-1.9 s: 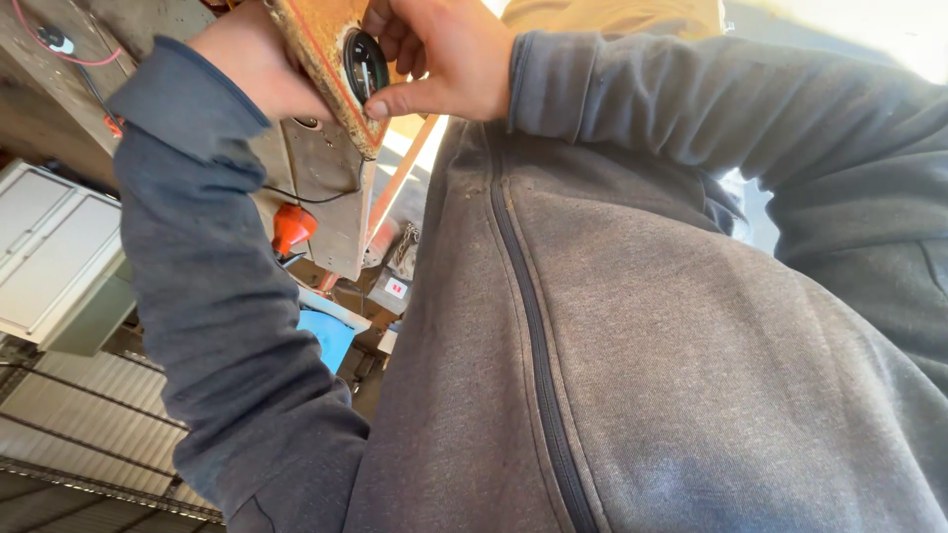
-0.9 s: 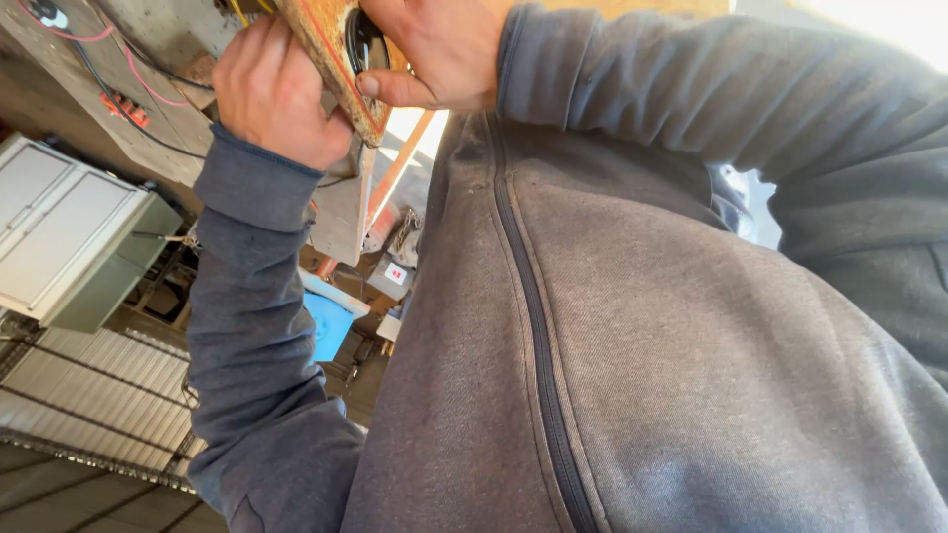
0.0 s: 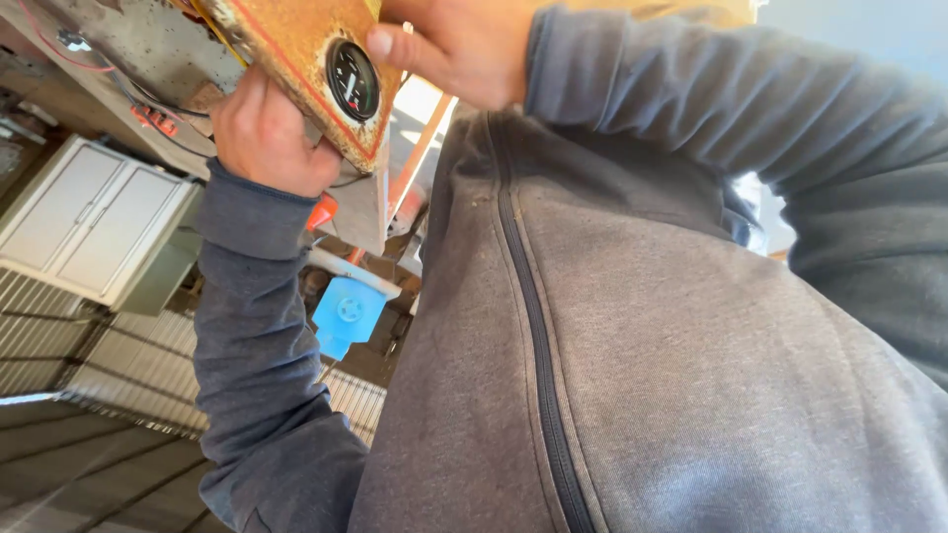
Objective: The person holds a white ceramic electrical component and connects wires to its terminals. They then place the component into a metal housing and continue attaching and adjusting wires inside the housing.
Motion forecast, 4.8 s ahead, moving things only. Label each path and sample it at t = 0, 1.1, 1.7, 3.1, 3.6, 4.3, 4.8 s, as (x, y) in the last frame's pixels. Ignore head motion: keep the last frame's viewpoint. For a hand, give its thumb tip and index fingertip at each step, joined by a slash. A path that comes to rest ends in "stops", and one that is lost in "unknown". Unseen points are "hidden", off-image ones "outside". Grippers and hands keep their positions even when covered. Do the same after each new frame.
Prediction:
round gauge with black dial and white back: (353, 80) (358, 86) (349, 98) (275, 142) (194, 214) stops
rusty metal housing with transformer: (304, 52) (254, 18) (232, 39) (239, 119) (251, 120) stops
left hand: (341, 106)/(314, 49) (375, 125)/(311, 61) (382, 136)/(313, 65) (359, 127)/(312, 89) (337, 208)/(299, 201) (328, 153)/(300, 144) (293, 141)/(280, 143)
right hand: (373, 54)/(374, 37) (382, 149)/(370, 41) (391, 164)/(363, 56) (405, 139)/(391, 49) outside (514, 33)/(535, 5) (373, 171)/(375, 161)

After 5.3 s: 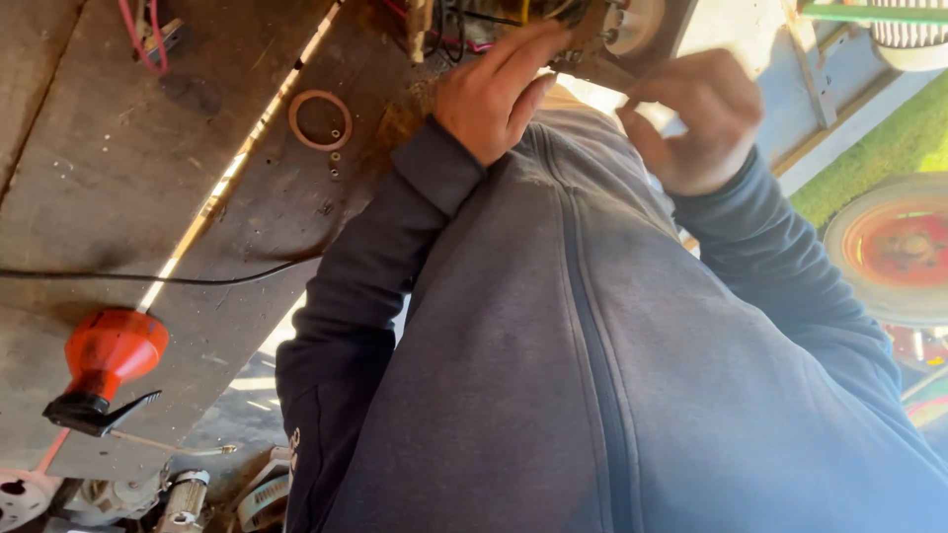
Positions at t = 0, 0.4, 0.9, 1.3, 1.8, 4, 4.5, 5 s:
round gauge with black dial and white back: (631, 21) (621, 22) (608, 35) (598, 41) (607, 37) hidden hidden (678, 193)
left hand: (548, 80)/(562, 41) (548, 51)/(565, 23) (557, 48)/(563, 25) (557, 55)/(564, 26) (551, 54)/(563, 23) unknown
right hand: (620, 108)/(635, 99) (643, 79)/(657, 65) (622, 90)/(642, 68) (609, 94)/(632, 70) (616, 82)/(639, 61) outside outside outside

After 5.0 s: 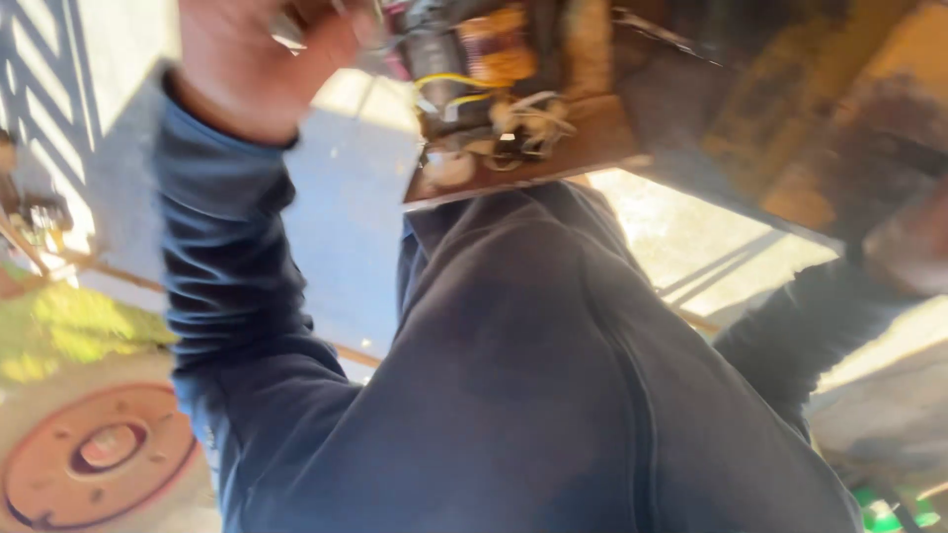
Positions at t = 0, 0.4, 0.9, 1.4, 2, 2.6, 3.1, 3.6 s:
yellow wire: (444, 80) (444, 80) (443, 108) (444, 107) (435, 100) (441, 105) (451, 111) (463, 117)
left hand: (348, 33)/(349, 16) (429, 187)/(437, 171) (441, 168)/(451, 148) (434, 178)/(440, 165) (428, 180)/(436, 169) (417, 182)/(436, 175) (433, 180)/(436, 165) (435, 180)/(451, 160)
right hand: (896, 132)/(896, 127) (553, 204)/(564, 198) (513, 164)/(520, 153) (503, 159)/(507, 153) (489, 162)/(497, 156) (503, 169)/(501, 161) stops

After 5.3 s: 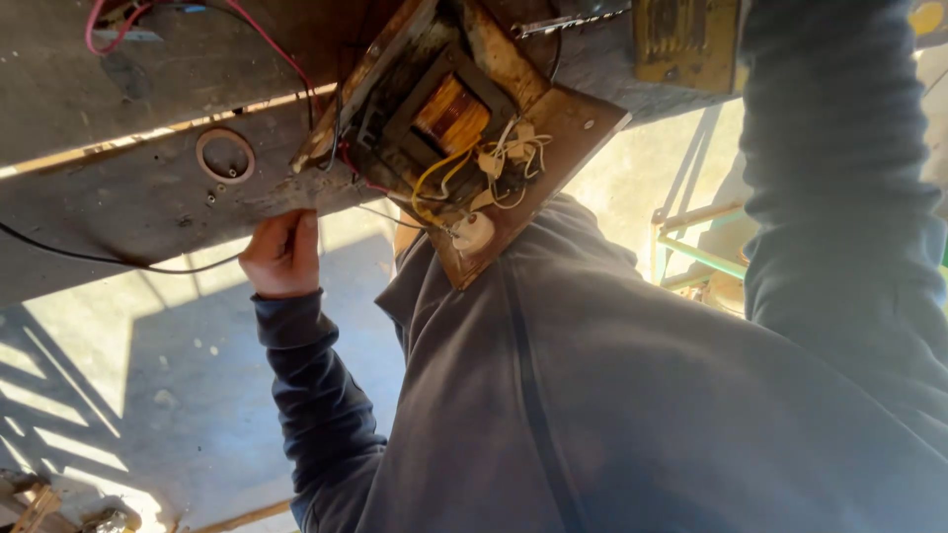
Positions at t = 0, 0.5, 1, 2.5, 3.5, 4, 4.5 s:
yellow wire: (430, 173) (430, 173) (430, 173) (408, 169) (399, 182) (408, 182) (408, 182)
left hand: (307, 219)/(307, 213) (334, 239)/(330, 232) (379, 214)/(375, 197) (406, 229)/(410, 218) (374, 229)/(379, 212) (188, 202)/(172, 208) unknown

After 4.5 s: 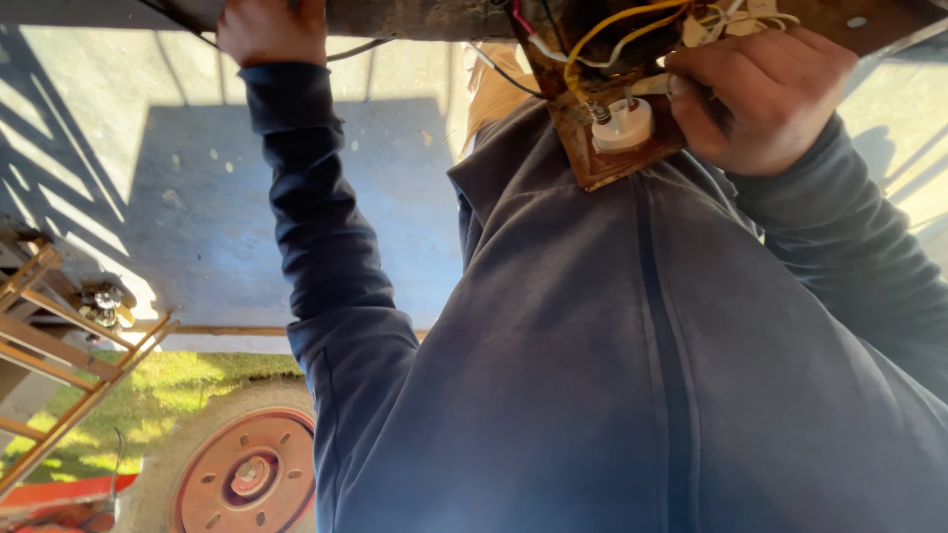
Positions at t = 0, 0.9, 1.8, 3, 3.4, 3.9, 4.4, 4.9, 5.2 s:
right hand: (683, 76)/(684, 58) (711, 73)/(710, 51) (702, 80)/(704, 56) stops

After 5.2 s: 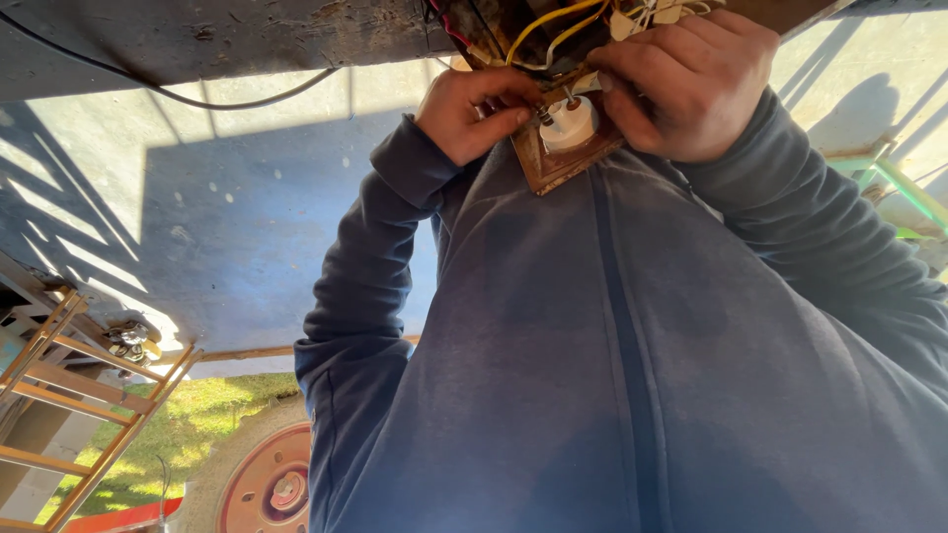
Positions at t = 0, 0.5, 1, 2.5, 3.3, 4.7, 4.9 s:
yellow wire: (533, 24) (533, 24) (533, 24) (533, 24) (522, 39) outside outside
left hand: (527, 116)/(534, 92) (528, 114)/(534, 91) (537, 119)/(540, 93) (533, 115)/(537, 97) (520, 109)/(525, 83) (468, 84)/(479, 63) (470, 81)/(480, 60)
right hand: (622, 78)/(613, 55) (618, 76)/(610, 53) (619, 78)/(614, 57) (624, 79)/(613, 55) (536, 131)/(552, 87) (482, 88)/(497, 74) (474, 86)/(494, 72)

